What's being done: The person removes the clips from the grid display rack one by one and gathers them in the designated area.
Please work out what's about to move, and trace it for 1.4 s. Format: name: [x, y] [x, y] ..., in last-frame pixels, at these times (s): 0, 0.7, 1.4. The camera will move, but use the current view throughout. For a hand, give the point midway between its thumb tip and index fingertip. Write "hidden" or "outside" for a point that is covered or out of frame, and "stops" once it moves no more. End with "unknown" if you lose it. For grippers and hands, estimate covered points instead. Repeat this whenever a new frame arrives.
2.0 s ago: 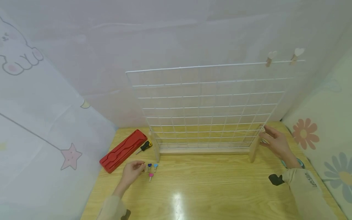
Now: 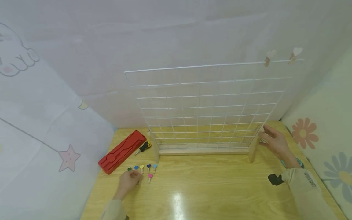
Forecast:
left hand: [135, 175] [143, 141] [184, 109]

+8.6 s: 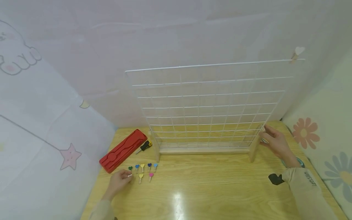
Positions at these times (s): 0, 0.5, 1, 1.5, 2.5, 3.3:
left hand: [128, 175] [130, 177] [131, 177] [131, 176] [170, 136] [219, 102]

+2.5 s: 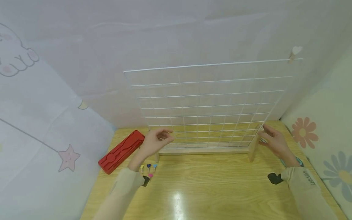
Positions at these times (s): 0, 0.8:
left hand: [169, 136] [217, 102]

